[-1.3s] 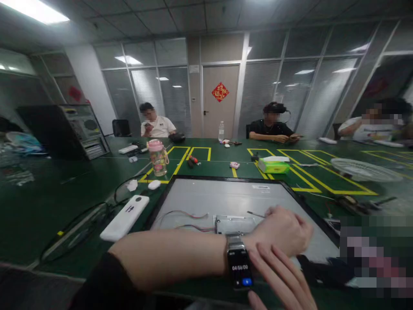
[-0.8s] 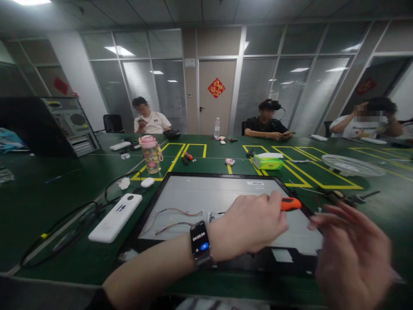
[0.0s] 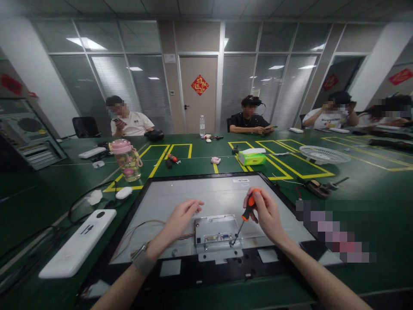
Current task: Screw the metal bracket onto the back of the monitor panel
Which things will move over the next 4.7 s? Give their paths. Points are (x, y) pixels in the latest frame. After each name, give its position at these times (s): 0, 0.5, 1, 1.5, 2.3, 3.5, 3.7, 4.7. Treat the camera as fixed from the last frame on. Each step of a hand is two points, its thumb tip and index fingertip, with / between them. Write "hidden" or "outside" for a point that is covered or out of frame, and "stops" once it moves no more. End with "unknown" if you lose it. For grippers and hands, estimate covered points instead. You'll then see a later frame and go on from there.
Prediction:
orange and black screwdriver: (246, 215) (245, 216) (238, 222) (238, 221) (244, 225) (241, 226) (243, 225) (244, 224)
left hand: (199, 202)/(204, 206) (197, 201)/(202, 206) (200, 219)/(206, 218) (194, 224)/(204, 222) (193, 231)/(204, 220) stops
right hand: (253, 191)/(247, 197) (252, 194)/(246, 199) (242, 206)/(232, 206) (242, 205)/(233, 195) (253, 207)/(244, 199) (246, 207)/(240, 203) (249, 208)/(243, 204) (254, 209)/(247, 201)

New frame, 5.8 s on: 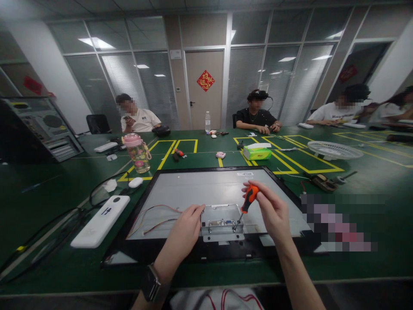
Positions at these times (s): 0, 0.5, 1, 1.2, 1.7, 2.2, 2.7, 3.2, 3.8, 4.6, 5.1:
right hand: (254, 193)/(247, 185) (255, 195)/(247, 188) (241, 192)/(239, 187) (247, 190)/(239, 182) (255, 193)/(247, 188) (253, 194)/(245, 189) (251, 200)/(244, 199) (252, 197)/(244, 197) (252, 197)/(242, 192) (253, 194)/(247, 191) (253, 195)/(242, 187)

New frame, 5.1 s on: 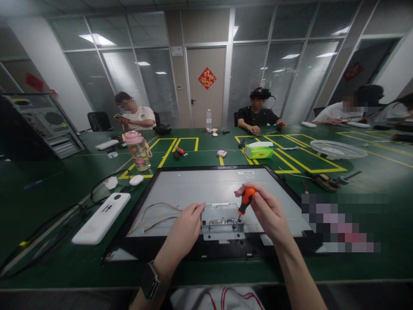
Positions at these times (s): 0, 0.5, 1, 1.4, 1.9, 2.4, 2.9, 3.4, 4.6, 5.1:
right hand: (255, 194)/(244, 186) (254, 191)/(247, 181) (253, 193)/(248, 189) (252, 197)/(252, 196) (253, 196)/(248, 192) (252, 193)/(245, 184) (241, 190)/(230, 185) (250, 191)/(242, 187) (251, 192)/(243, 190) (248, 194)/(239, 185)

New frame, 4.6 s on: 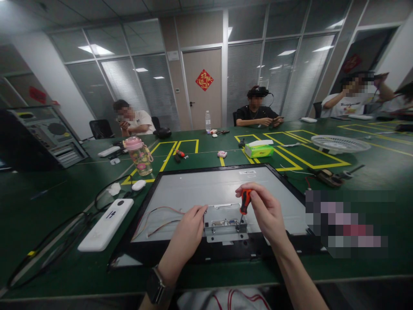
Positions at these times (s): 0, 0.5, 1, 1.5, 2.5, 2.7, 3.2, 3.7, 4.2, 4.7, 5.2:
right hand: (251, 192)/(243, 191) (248, 195)/(239, 186) (249, 194)/(244, 182) (246, 195)/(244, 185) (250, 194)/(245, 186) (251, 193)/(247, 182) (247, 196)/(245, 189) (250, 194)/(245, 189) (248, 195)/(245, 194) (253, 194)/(244, 191) (255, 191)/(243, 187)

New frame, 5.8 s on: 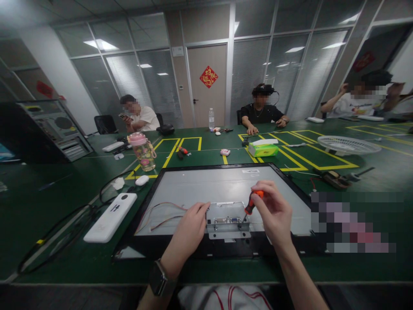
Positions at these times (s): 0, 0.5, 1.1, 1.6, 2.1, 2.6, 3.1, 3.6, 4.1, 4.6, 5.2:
right hand: (254, 193)/(251, 191) (260, 192)/(252, 194) (259, 192)/(249, 190) (259, 192)/(252, 190) (259, 190)/(250, 184) (256, 194)/(247, 189) (252, 196)/(246, 191) (249, 193)/(247, 186) (252, 192)/(247, 184) (257, 191)/(249, 182) (253, 191)/(250, 180)

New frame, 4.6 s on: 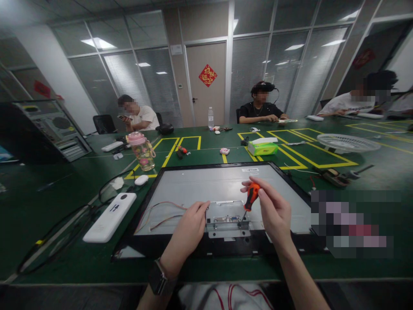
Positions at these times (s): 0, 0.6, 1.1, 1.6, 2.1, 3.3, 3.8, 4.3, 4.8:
right hand: (257, 190)/(249, 181) (252, 190)/(250, 178) (254, 192)/(257, 191) (260, 188)/(252, 183) (260, 188)/(251, 185) (256, 191)/(250, 184) (258, 192)/(248, 184) (258, 191)/(250, 189) (261, 191)/(251, 187)

